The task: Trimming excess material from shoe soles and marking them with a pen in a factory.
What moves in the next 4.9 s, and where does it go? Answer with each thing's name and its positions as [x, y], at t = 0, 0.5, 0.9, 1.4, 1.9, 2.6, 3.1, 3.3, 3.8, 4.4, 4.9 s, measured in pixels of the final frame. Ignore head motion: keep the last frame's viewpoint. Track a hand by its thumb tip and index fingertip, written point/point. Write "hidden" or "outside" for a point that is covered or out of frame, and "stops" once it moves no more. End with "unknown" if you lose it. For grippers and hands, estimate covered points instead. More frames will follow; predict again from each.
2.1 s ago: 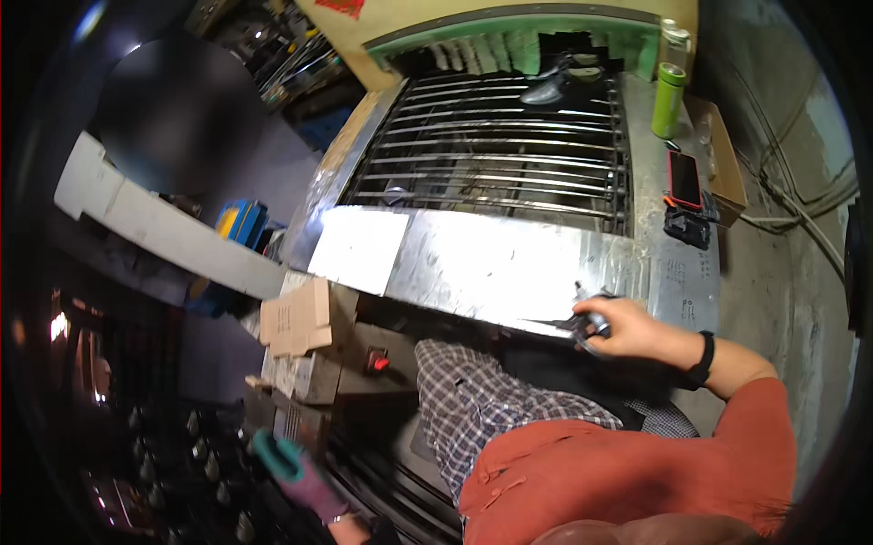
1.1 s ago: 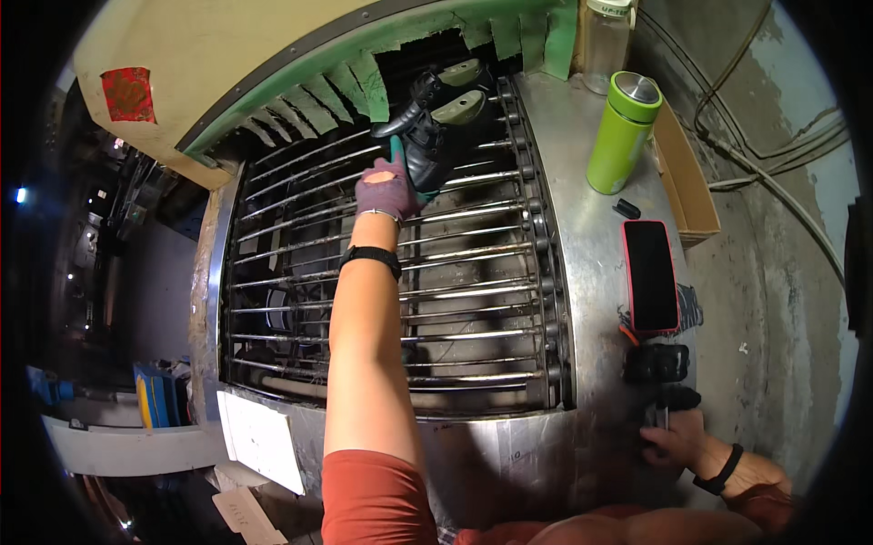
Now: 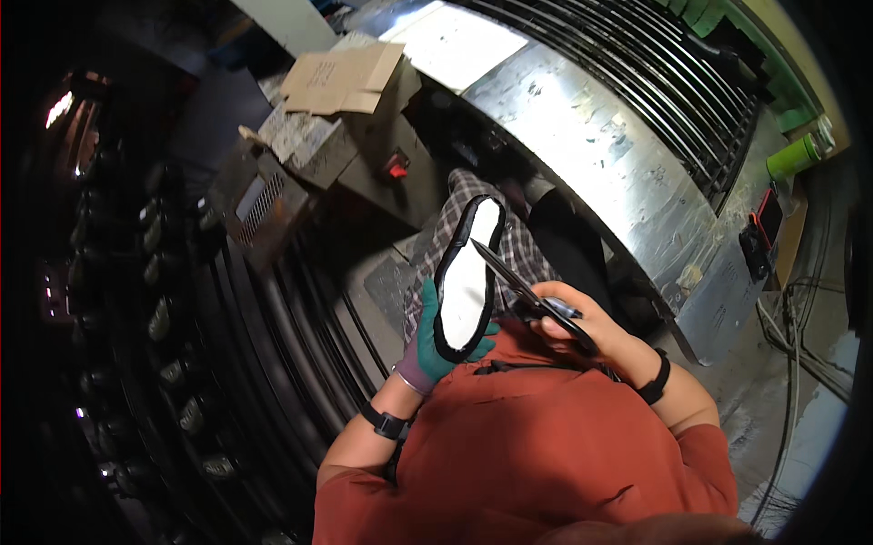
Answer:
black shoe with white sole on a green last: [467, 278] [459, 283] [456, 280] [498, 282] [454, 280] [444, 284] [438, 288] [439, 288] [432, 287] [441, 283] [429, 284]
large black-handled scissors: [532, 296] [500, 310] [503, 302] [583, 219] [550, 254] [493, 308] [492, 304] [490, 303] [486, 314] [485, 312] [482, 303]
silver marker pen: [559, 307] [523, 317] [528, 311] hidden hidden [510, 309] [518, 278] [513, 276] [510, 286] [502, 297] [502, 284]
left hand: [424, 283]/[481, 293] [424, 289]/[477, 290] [417, 287]/[478, 295] [465, 349]/[435, 285] [419, 304]/[466, 297] [408, 298]/[457, 288] [402, 299]/[458, 291] [401, 302]/[456, 298] [396, 297]/[459, 292] [402, 297]/[465, 292] [389, 296]/[453, 290]
right hand: [541, 326]/[526, 298] [503, 330]/[491, 309] [506, 327]/[497, 301] [588, 223]/[571, 219] [552, 277]/[542, 240] [498, 328]/[486, 308] [530, 313]/[507, 294] [524, 313]/[500, 293] [524, 318]/[498, 302] [500, 332]/[484, 303] [505, 321]/[487, 294]

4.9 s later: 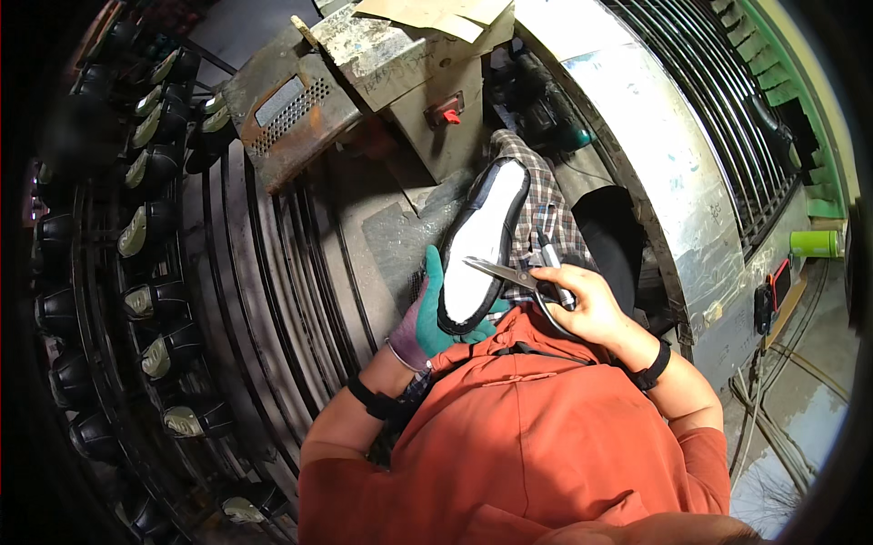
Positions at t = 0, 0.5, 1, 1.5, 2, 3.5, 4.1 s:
black shoe with white sole on a green last: [483, 247] [545, 268] [491, 288] [330, 279] [235, 289] hidden hidden
black shoe with white sole on a green last: [773, 132] [773, 132] [773, 132] [773, 132] [773, 132] [776, 144] [779, 184]
large black-handled scissors: [527, 281] [618, 197] [515, 269] [506, 257] [582, 293] [709, 343] [722, 302]
silver marker pen: [552, 266] [545, 268] [537, 270] [525, 256] [589, 268] [711, 342] [734, 317]
left hand: [426, 248]/[496, 258] [475, 310]/[485, 247] [479, 278]/[468, 252] [316, 273]/[339, 289] [223, 265]/[232, 284] [764, 155]/[766, 121] [719, 182]/[749, 141]
right hand: [545, 305]/[535, 272] [612, 234]/[595, 228] [521, 299]/[516, 270] [511, 284]/[504, 252] [569, 292]/[572, 260] [689, 350]/[710, 328] [713, 326]/[729, 309]

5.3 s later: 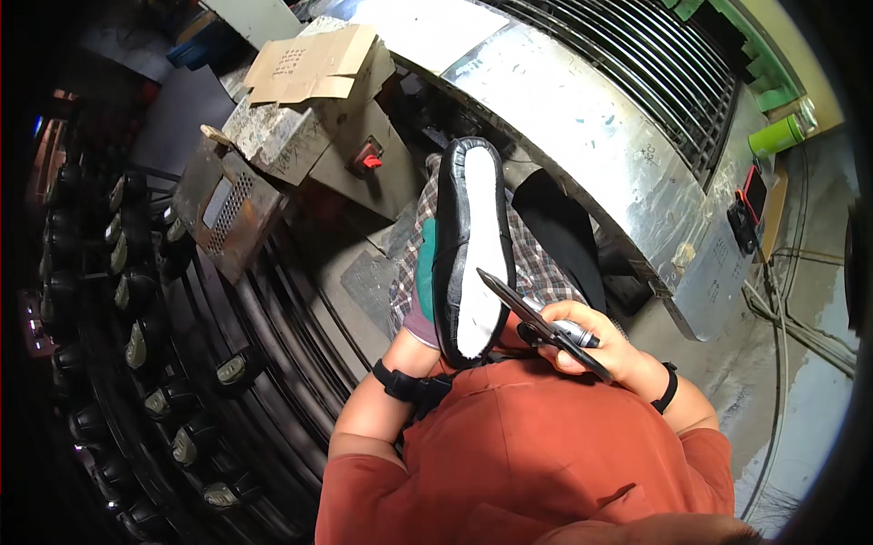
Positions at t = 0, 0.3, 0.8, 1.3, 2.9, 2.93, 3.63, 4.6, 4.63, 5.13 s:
black shoe with white sole on a green last: [473, 251] [474, 255] [465, 260] [453, 281] [461, 283] [457, 282] [471, 296] [265, 422] [259, 441] [273, 543]
large black-handled scissors: [543, 324] [538, 325] [545, 328] [534, 305] [516, 319] [515, 318] [516, 278] [453, 269] [451, 275] [463, 300]
silver marker pen: [569, 332] [556, 325] [562, 321] [559, 274] [530, 295] [532, 289] [524, 272] [463, 271] [459, 276] [466, 295]
left hand: [436, 227]/[474, 215] [436, 233]/[485, 226] [456, 249]/[482, 234] [428, 258]/[469, 258] [441, 259]/[477, 252] [442, 258]/[475, 252] [453, 317]/[471, 260] [257, 455]/[251, 419] [248, 469]/[242, 435] [237, 530]/[243, 522]
right hand: [554, 364]/[534, 322] [545, 366]/[528, 323] [548, 359]/[538, 318] [566, 315]/[547, 295] [553, 323]/[525, 309] [550, 319]/[523, 304] [515, 299]/[509, 269] [460, 299]/[443, 274] [459, 302]/[440, 277] [473, 325]/[451, 303]

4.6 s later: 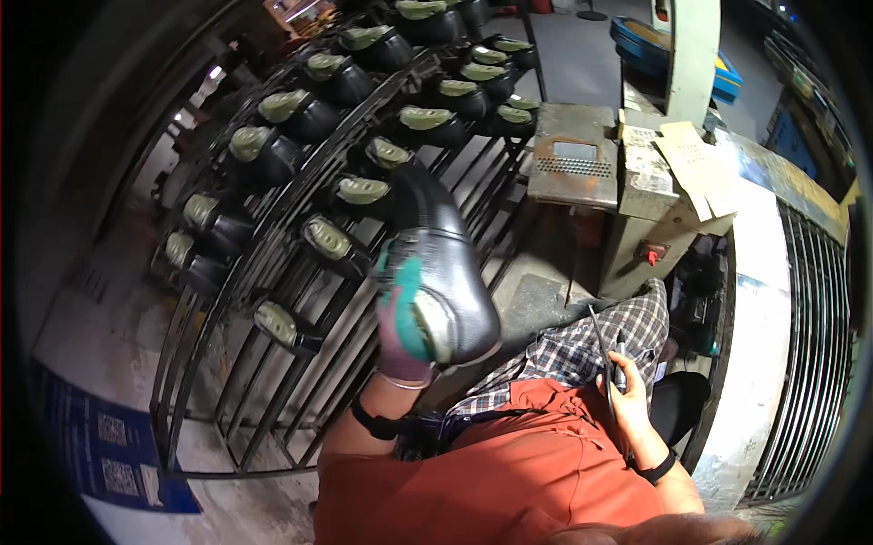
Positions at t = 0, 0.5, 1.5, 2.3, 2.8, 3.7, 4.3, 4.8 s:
black shoe with white sole on a green last: [436, 270] [270, 296] [291, 309] hidden hidden hidden hidden hidden
large black-handled scissors: [604, 362] [593, 385] [600, 398] [695, 510] [698, 522] stops
silver marker pen: [618, 368] [608, 381] [614, 403] [694, 523] [701, 539] hidden hidden hidden
left hand: [402, 267]/[430, 251] [271, 259]/[276, 263] [266, 263]/[244, 280] [673, 402]/[697, 387] [639, 379]/[646, 372] stops
right hand: [599, 379]/[610, 355] [588, 398]/[596, 374] [596, 413]/[607, 382] [676, 515]/[694, 514] [682, 524]/[694, 532] unknown

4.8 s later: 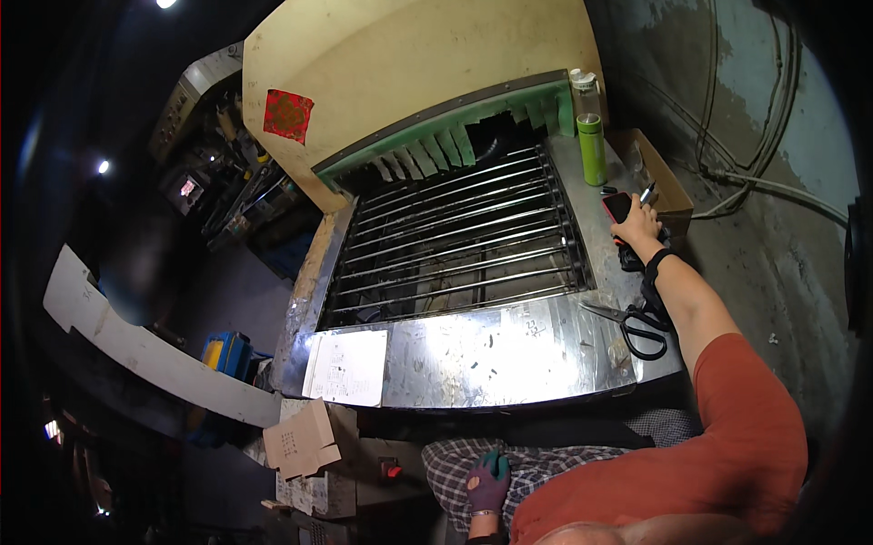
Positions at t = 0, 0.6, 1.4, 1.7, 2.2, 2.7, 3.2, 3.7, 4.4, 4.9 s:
silver marker pen: [647, 193] [646, 193] [648, 193] [649, 203] [661, 219] [659, 220] [660, 225] [600, 345] [470, 447] [452, 474]
left hand: [505, 461]/[496, 452] [505, 461]/[496, 453] [505, 462]/[495, 454] [505, 463]/[495, 454] [504, 463]/[495, 455] [503, 462]/[495, 455] [504, 462]/[496, 456] [495, 453]/[488, 445] [513, 467]/[511, 461] [470, 480]/[479, 477]
right hand: [616, 231]/[636, 194] [616, 231]/[635, 196] [617, 232]/[637, 196] [624, 227]/[645, 189] [663, 233]/[659, 202] [662, 232]/[652, 205] [659, 240]/[654, 210] [600, 373]/[583, 347] outside/[524, 544] outside

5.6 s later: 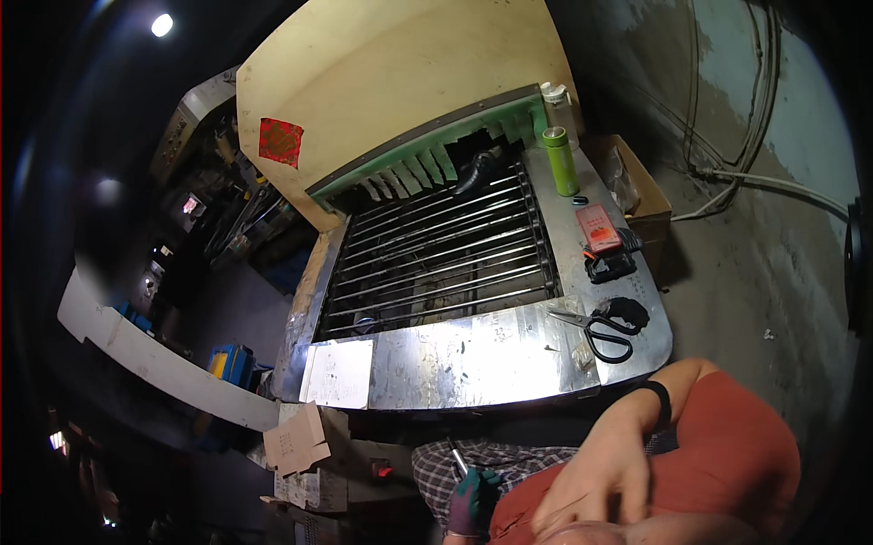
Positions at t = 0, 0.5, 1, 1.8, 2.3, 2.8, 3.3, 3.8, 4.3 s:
silver marker pen: [458, 461] [464, 463] [453, 469] [439, 488] [440, 488] [439, 488] [438, 486] [446, 489] [448, 486]
left hand: [470, 475]/[491, 476] [468, 471]/[489, 471] [477, 477]/[490, 474] [444, 483]/[466, 477] [443, 495]/[463, 488] stops
right hand: [645, 528]/[608, 539] [603, 544]/[591, 537] [753, 423]/[713, 488] outside [782, 484]/outside [798, 450]/outside [540, 390]/[522, 370] [497, 396]/[477, 132] [795, 408]/[814, 183]

